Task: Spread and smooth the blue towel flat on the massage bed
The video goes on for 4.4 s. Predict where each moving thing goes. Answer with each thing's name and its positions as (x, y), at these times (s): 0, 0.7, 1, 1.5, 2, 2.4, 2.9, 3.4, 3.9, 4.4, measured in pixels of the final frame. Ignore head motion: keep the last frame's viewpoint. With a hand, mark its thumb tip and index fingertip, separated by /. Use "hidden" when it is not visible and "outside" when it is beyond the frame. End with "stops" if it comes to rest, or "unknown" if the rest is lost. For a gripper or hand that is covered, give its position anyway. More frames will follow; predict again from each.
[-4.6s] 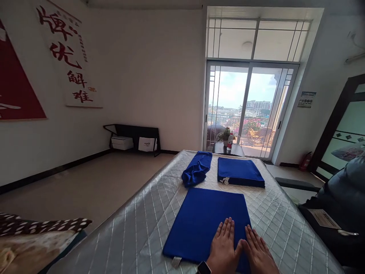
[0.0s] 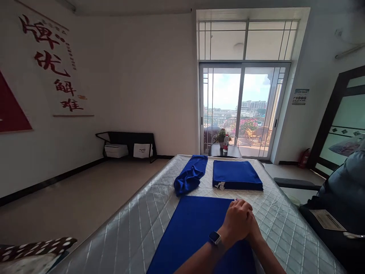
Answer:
left hand: (249, 215)/(254, 214) (242, 210)/(240, 202) (242, 211)/(239, 202) (237, 211)/(232, 201) (217, 208)/(216, 199) (200, 206)/(201, 198) (191, 203)/(191, 195) (191, 204)/(191, 196) (192, 204)/(191, 195) (224, 216)/(225, 206)

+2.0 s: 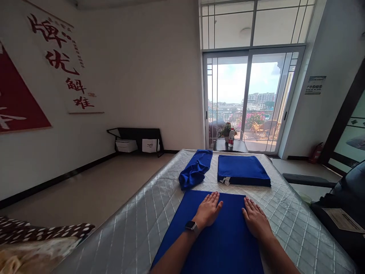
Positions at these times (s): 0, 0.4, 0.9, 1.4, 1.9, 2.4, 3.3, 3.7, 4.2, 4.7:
left hand: (222, 204)/(221, 195) (205, 201)/(206, 192) (195, 197)/(195, 190) (196, 199)/(195, 190) (197, 199)/(195, 190) (229, 212)/(230, 202) (256, 202)/(250, 195) (252, 203)/(248, 195) (246, 204)/(243, 196) (237, 205)/(232, 196)

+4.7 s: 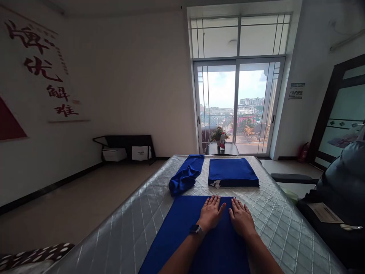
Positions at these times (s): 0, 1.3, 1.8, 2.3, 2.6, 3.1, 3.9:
left hand: (226, 206)/(222, 198) (203, 209)/(199, 198) (194, 209)/(191, 198) (182, 207)/(180, 198) (195, 207)/(195, 203) (238, 221)/(239, 215) (237, 229)/(235, 215)

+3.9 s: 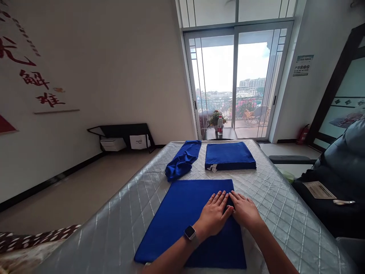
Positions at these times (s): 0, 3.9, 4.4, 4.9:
left hand: (232, 210)/(231, 196) (171, 218)/(169, 201) (172, 218)/(170, 201) (197, 232)/(198, 208)

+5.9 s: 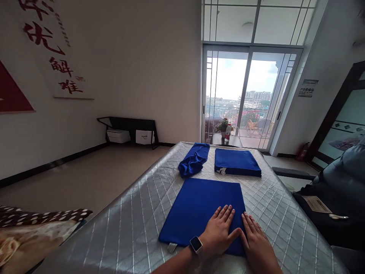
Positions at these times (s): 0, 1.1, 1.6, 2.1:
left hand: (239, 230)/(237, 211) (188, 231)/(185, 210) (186, 231)/(185, 210) (239, 254)/(245, 234)
right hand: (240, 233)/(241, 217) (242, 240)/(240, 223) (243, 249)/(241, 234) (247, 250)/(240, 235)

